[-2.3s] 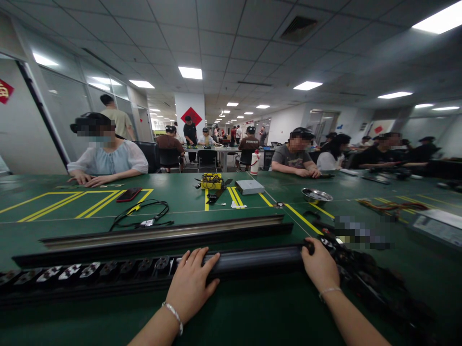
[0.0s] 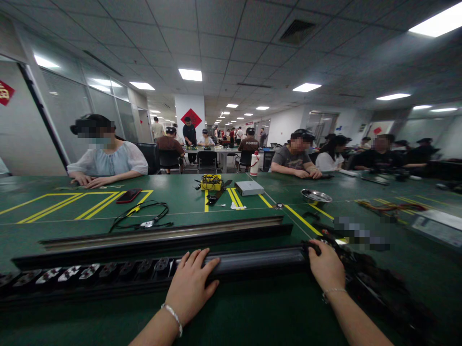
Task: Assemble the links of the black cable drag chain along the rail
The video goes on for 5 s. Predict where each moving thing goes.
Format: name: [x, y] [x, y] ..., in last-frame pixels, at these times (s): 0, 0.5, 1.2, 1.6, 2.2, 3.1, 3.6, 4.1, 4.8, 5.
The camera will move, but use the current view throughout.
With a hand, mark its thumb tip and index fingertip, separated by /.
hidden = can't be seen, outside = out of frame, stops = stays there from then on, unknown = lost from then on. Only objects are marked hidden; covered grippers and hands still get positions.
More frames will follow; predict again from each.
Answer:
left hand: [212, 281]/[218, 259] [213, 281]/[218, 260] [213, 280]/[219, 254] [212, 281]/[215, 252] [205, 277]/[189, 252] [184, 268]/[175, 245] [162, 274]/[175, 251] stops
right hand: [312, 248]/[310, 242] [318, 250]/[313, 243] [295, 249]/[296, 238] [237, 263]/[236, 242] [220, 270]/[218, 252] [219, 270]/[218, 253] unknown

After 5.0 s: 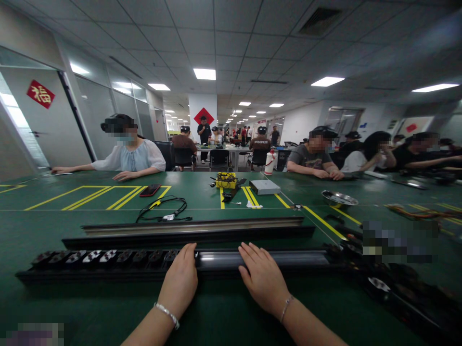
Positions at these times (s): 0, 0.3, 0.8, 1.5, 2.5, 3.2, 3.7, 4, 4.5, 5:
left hand: [188, 262]/[196, 244] [189, 260]/[197, 244] [190, 261]/[199, 245] [194, 260]/[199, 245] [194, 294]/[193, 257] [189, 283]/[185, 258] [191, 282]/[185, 254] [188, 281]/[186, 258] [184, 282]/[188, 257] [185, 284]/[189, 257]

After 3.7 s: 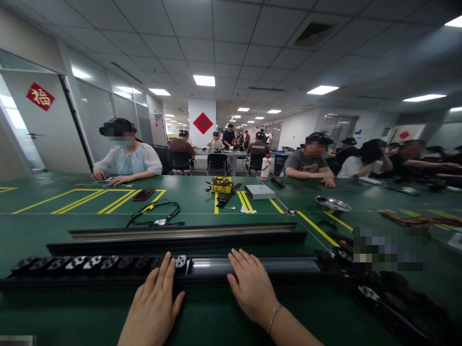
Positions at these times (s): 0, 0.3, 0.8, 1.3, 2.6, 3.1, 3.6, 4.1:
left hand: [178, 290]/[173, 261] [175, 289]/[174, 264] [171, 291]/[177, 264] [172, 293]/[177, 264] [168, 289]/[179, 265] [167, 289]/[179, 263] [169, 292]/[179, 264] [173, 297]/[179, 264]

